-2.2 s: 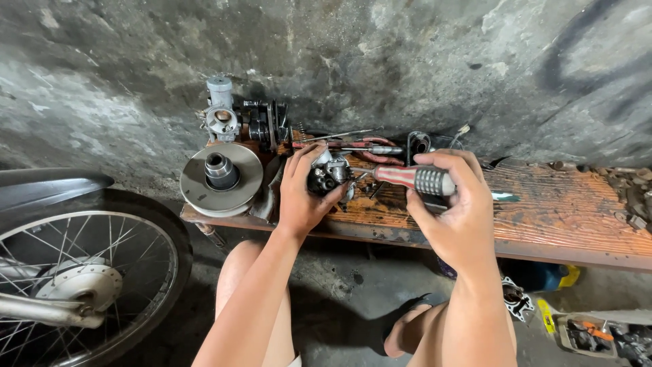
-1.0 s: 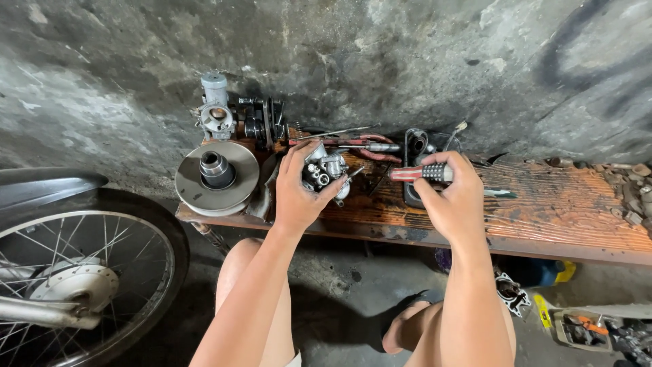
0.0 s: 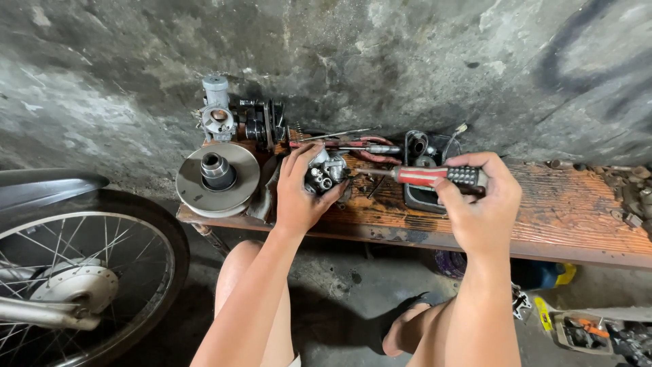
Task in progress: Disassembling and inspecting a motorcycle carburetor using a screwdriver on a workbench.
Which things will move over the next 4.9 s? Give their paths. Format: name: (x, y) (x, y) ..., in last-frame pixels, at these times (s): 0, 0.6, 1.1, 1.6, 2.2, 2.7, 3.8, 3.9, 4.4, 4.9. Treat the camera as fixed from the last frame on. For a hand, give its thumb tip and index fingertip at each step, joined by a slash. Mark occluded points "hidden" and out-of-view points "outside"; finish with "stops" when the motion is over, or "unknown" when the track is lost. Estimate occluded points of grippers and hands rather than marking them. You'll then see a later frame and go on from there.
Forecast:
silver carburetor body: (326, 174) (328, 174) (329, 174) (341, 178) (345, 176) (343, 176) stops
stars-and-stripes screwdriver: (424, 176) (414, 179) (411, 181) (418, 196) (418, 196) (419, 198) (422, 191) stops
left hand: (345, 178)/(322, 147) (348, 179)/(325, 148) (349, 178)/(326, 147) (356, 182)/(340, 152) (360, 179)/(346, 148) (356, 185)/(343, 152) (356, 186)/(340, 150) (357, 185)/(341, 150) (357, 181)/(338, 149) (359, 179)/(336, 148)
right hand: (441, 181)/(454, 167) (429, 186)/(437, 170) (424, 189)/(435, 173) (432, 196)/(436, 193) (427, 212)/(424, 195) (427, 213)/(426, 193) (431, 185)/(451, 148) (420, 202)/(443, 152) (424, 181)/(453, 144) (442, 171)/(448, 144)

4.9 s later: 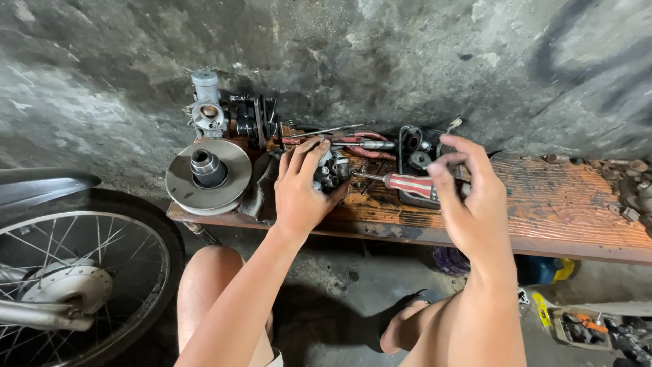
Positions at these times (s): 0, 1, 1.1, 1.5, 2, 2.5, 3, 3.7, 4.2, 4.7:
right hand: (435, 164)/(441, 137) (420, 173)/(444, 132) (432, 164)/(441, 133) (427, 167)/(440, 135) (411, 188)/(436, 136) (417, 174)/(440, 136) (424, 172)/(435, 141) (423, 177)/(445, 139) (431, 160)/(437, 148) (438, 160)/(436, 154)

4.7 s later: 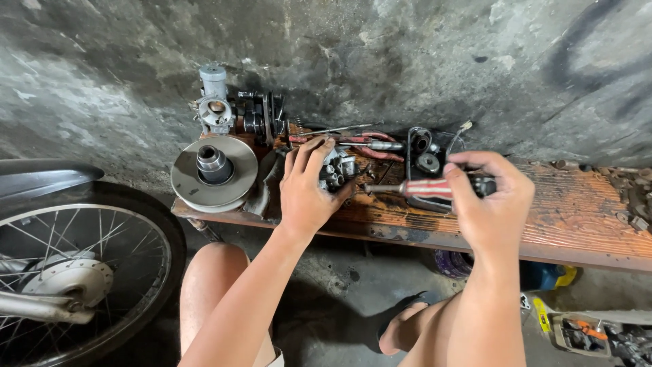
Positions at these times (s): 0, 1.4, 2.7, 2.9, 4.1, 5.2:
stars-and-stripes screwdriver: (431, 189) (397, 209) (405, 223) (382, 227) (393, 217) (510, 249)
small metal carburetor cover plate: (348, 167) (354, 171) (351, 171) (353, 171) (371, 169) (490, 188)
right hand: (451, 165)/(448, 158) (395, 179)/(398, 176) (388, 177)/(376, 151) (360, 178)/(354, 156) (381, 164)/(372, 155) (509, 186)/(491, 177)

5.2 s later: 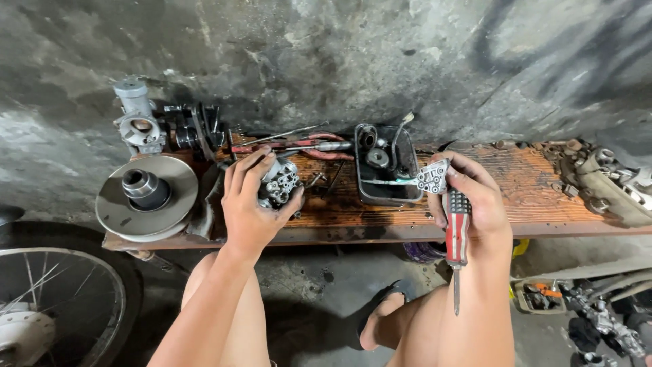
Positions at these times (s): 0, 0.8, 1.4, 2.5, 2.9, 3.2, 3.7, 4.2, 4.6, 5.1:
silver carburetor body: (278, 183) (280, 183) (277, 181) (272, 183) (278, 188) (281, 186) (294, 183) (291, 178) stops
stars-and-stripes screwdriver: (457, 234) (428, 220) (403, 217) (376, 232) (367, 249) (357, 255) (358, 245) stops
small metal carburetor cover plate: (433, 177) (406, 162) (376, 157) (373, 162) stops
left hand: (300, 183)/(275, 156) (301, 183)/(274, 155) (299, 183)/(270, 155) (288, 185)/(263, 156) (295, 196)/(263, 169) (301, 203)/(258, 172) (300, 209)/(268, 165) (280, 203)/(266, 166) (277, 201)/(263, 166) (280, 199)/(260, 161)
right hand: (449, 174)/(432, 167) (419, 160)/(418, 158) (383, 166)/(381, 160) (346, 175)/(341, 169) (329, 194)/(326, 184) (314, 201)/(310, 190) (316, 197)/(311, 190) (316, 196)/(312, 180) stops

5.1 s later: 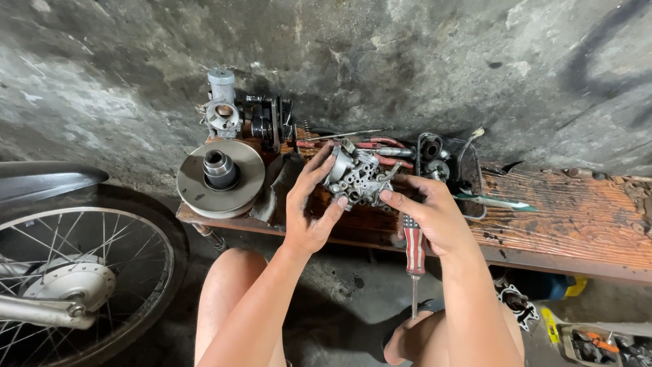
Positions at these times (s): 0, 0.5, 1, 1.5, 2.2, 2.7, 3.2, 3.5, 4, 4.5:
silver carburetor body: (359, 176) (359, 178) (360, 181) (355, 182) (355, 185) (360, 187) (357, 186) (349, 188) (334, 178) (329, 175)
stars-and-stripes screwdriver: (415, 248) (414, 249) (417, 245) (415, 246) (423, 244) (419, 245) (414, 241) (416, 245) (457, 213) (407, 204)
left hand: (346, 195)/(333, 156) (340, 194)/(332, 159) (347, 198)/(327, 154) (349, 207)/(315, 151) (354, 211)/(324, 160) (358, 211)/(339, 182) (356, 225)/(329, 142) (354, 224)/(322, 156) (347, 197)/(318, 153) (344, 193)/(310, 157)
right hand: (378, 193)/(378, 182) (381, 192)/(383, 181) (386, 193)/(393, 170) (398, 193)/(395, 175) (394, 188)/(387, 179) (382, 200)/(385, 171) (375, 202)/(392, 161) (375, 206)/(382, 162) (492, 178)/(502, 171) (427, 169)/(423, 178)

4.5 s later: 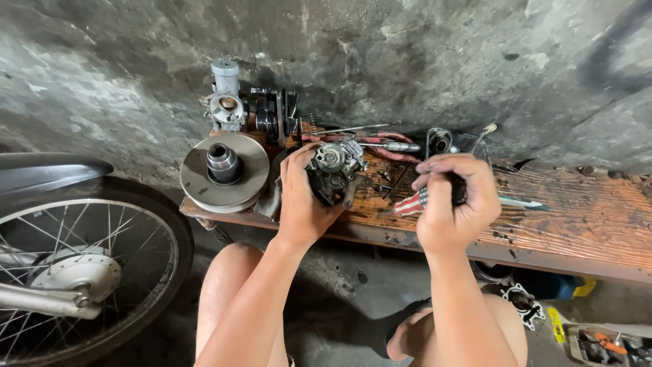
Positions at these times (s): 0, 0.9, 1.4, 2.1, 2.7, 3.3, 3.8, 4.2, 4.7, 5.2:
stars-and-stripes screwdriver: (416, 203) (428, 201) (419, 184) (446, 191) (424, 204) (424, 202) (421, 206) (424, 207) (416, 209) (414, 202)
left hand: (351, 190)/(316, 152) (340, 211)/(319, 151) (348, 212)/(312, 169) (360, 207)/(324, 170) (354, 215)/(340, 153) (353, 212)/(340, 155) (356, 212)/(343, 155) (361, 201)/(351, 160) (351, 189)/(338, 148) (347, 189)/(339, 149)
right hand: (438, 167)/(434, 176) (425, 186)/(431, 178) (426, 175)/(434, 172) (466, 172)/(475, 182) (434, 194)/(444, 200) (438, 192)/(445, 198) (431, 200)/(442, 203) (433, 206)/(433, 197) (429, 207)/(427, 203) (419, 209)/(422, 196)

